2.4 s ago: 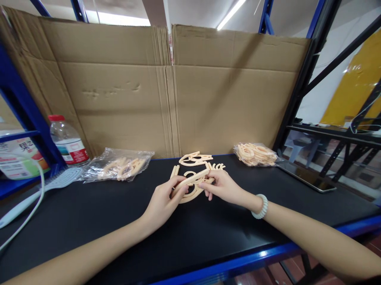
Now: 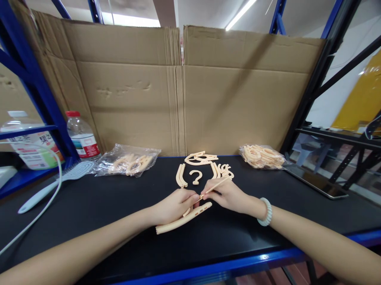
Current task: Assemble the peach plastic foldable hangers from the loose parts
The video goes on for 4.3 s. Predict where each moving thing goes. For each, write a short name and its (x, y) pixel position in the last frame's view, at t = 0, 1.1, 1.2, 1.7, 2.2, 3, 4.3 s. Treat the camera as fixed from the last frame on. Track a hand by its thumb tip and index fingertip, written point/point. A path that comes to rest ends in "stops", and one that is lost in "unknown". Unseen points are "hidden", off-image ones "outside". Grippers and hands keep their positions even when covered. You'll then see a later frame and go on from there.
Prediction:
peach foldable hanger: (185, 216) (180, 200) (182, 202) (187, 201) (192, 194) (187, 189) (187, 189)
peach hanger end piece: (217, 184) (226, 166) (226, 169) (225, 171) (225, 171) hidden hidden
curved peach hanger arm: hidden hidden hidden hidden hidden (215, 176) (211, 169)
left hand: (202, 195)/(195, 212) (195, 188)/(199, 184) (194, 188)/(198, 183) (192, 185)/(198, 178) (197, 182)/(198, 190) (191, 176)/(190, 184) (188, 175)/(188, 185)
right hand: (202, 195)/(202, 202) (231, 168)/(226, 159) (231, 168)/(227, 162) (196, 221)/(194, 216) (203, 207)/(200, 211) (210, 192)/(208, 202) (207, 182)/(205, 181)

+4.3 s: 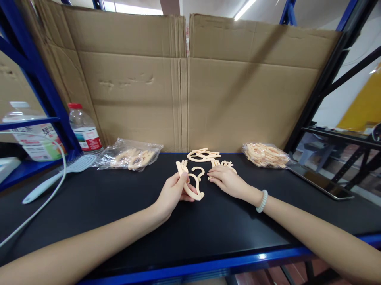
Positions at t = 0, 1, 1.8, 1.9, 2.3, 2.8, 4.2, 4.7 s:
peach foldable hanger: (189, 184) (193, 186) (193, 179) (192, 178) (191, 181) (187, 194) (177, 193) (185, 189)
peach hanger end piece: hidden hidden (208, 182) (213, 175) (216, 189) (217, 200) (227, 165) (228, 168)
left hand: (190, 171)/(190, 181) (199, 177)/(194, 186) (193, 177)/(195, 179) (192, 177)/(195, 178) (192, 178)/(196, 173) (196, 183)/(195, 182) (188, 170)/(188, 180) (185, 165)/(183, 173)
right hand: (210, 178)/(207, 178) (203, 199)/(202, 200) (211, 176)/(207, 168) (212, 173)/(211, 166) (207, 179)/(203, 180) (204, 181)/(203, 192) (231, 162)/(223, 163) (223, 168)/(213, 164)

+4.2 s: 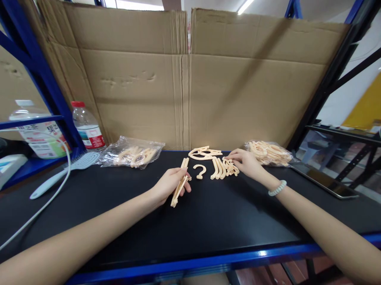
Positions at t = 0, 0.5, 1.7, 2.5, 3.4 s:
peach foldable hanger: (179, 190) (187, 186) (191, 177) (180, 164) (179, 177)
peach hanger hook: hidden hidden hidden (215, 178) (217, 170)
left hand: (190, 167)/(190, 178) (187, 162)/(185, 170) (204, 186)/(201, 188) (195, 180)/(196, 187) (179, 174)/(185, 173)
right hand: (233, 159)/(224, 161) (225, 166)/(214, 161) (205, 194)/(209, 193) (208, 182)/(209, 184) (211, 171)/(209, 171)

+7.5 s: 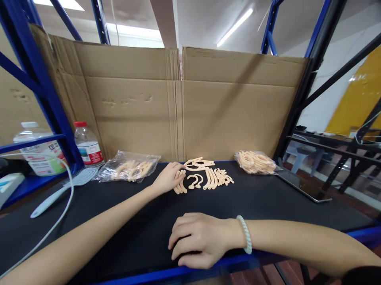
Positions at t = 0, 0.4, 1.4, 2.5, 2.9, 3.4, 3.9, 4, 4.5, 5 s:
peach foldable hanger: (196, 166) (197, 166) (190, 187) (187, 189) (187, 192) (179, 214) (178, 222) (178, 221) (175, 204) (175, 198)
peach hanger end piece: hidden hidden hidden hidden (209, 174) (209, 188) (211, 199) (211, 202) (218, 174) (224, 168)
left hand: (185, 175)/(187, 171) (194, 167)/(195, 163) (184, 193)/(187, 188) (175, 183)/(178, 185) (186, 191)/(184, 194) (192, 199)/(195, 203) (192, 202)/(192, 215) (192, 202)/(190, 216) (190, 191)/(192, 201) (181, 183)/(186, 179)
right hand: (177, 268)/(175, 264) (181, 255)/(181, 253) (198, 186)/(199, 190) (201, 183)/(203, 187) (200, 186)/(205, 186) (197, 197)/(194, 197) (201, 203)/(192, 206) (201, 204)/(192, 207) (212, 176)/(204, 178) (228, 169)/(223, 166)

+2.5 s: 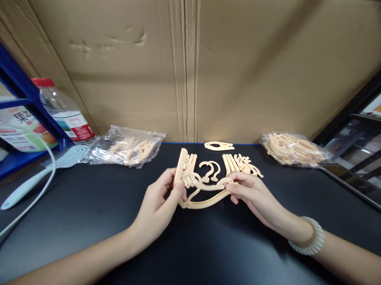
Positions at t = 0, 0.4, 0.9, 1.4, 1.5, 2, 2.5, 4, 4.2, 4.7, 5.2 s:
peach foldable hanger: (202, 192) (202, 197) (189, 231) (190, 245) (190, 245) (183, 215) (183, 202) (202, 197) (202, 197) (190, 188) (192, 190)
peach hanger end piece: hidden (242, 174) (244, 202) (250, 223) (251, 231) (268, 181) (251, 156) (244, 165) (244, 165) hidden hidden
curved peach hanger arm: hidden hidden hidden hidden hidden hidden hidden (236, 184) (240, 181) (231, 164) (224, 164)
left hand: (183, 181)/(188, 183) (202, 199)/(197, 200) (211, 209)/(213, 210) (210, 214)/(210, 231) (211, 215)/(207, 233) (208, 196)/(209, 208) (191, 178)/(198, 172) (200, 188)/(206, 203) (196, 184)/(201, 198) (190, 177)/(194, 190) (194, 178)/(197, 191)
right hand: (225, 184)/(226, 188) (223, 188)/(229, 187) (218, 206)/(213, 205) (224, 215)/(210, 219) (225, 219)/(210, 222) (245, 176)/(231, 177) (255, 158)/(247, 152) (221, 197)/(222, 203) (224, 199)/(224, 207) (232, 175)/(226, 178) (222, 179)/(219, 178)

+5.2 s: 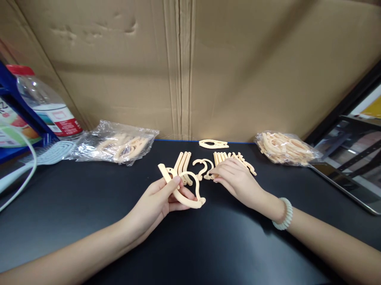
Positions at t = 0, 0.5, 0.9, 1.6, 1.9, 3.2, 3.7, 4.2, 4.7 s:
peach foldable hanger: (183, 189) (185, 188) (188, 190) (192, 186) (191, 193) (166, 225) (178, 206) (188, 205) (196, 206)
peach hanger end piece: hidden hidden hidden (215, 187) (222, 198) (239, 173) (241, 164) (238, 167) (238, 167)
left hand: (185, 176)/(189, 190) (195, 192)/(195, 185) (195, 190)/(196, 183) (191, 191)/(195, 190) (189, 195)/(197, 187) (190, 186)/(189, 201) (176, 170)/(177, 183) (184, 177)/(182, 183) (188, 193)/(185, 171)
right hand: (215, 177)/(212, 177) (217, 188)/(206, 180) (215, 202)/(206, 203) (221, 183)/(215, 173) (214, 187)/(209, 186) (237, 173)/(230, 178) (247, 161)/(236, 163) (216, 217)/(199, 199) (212, 222)/(209, 217)

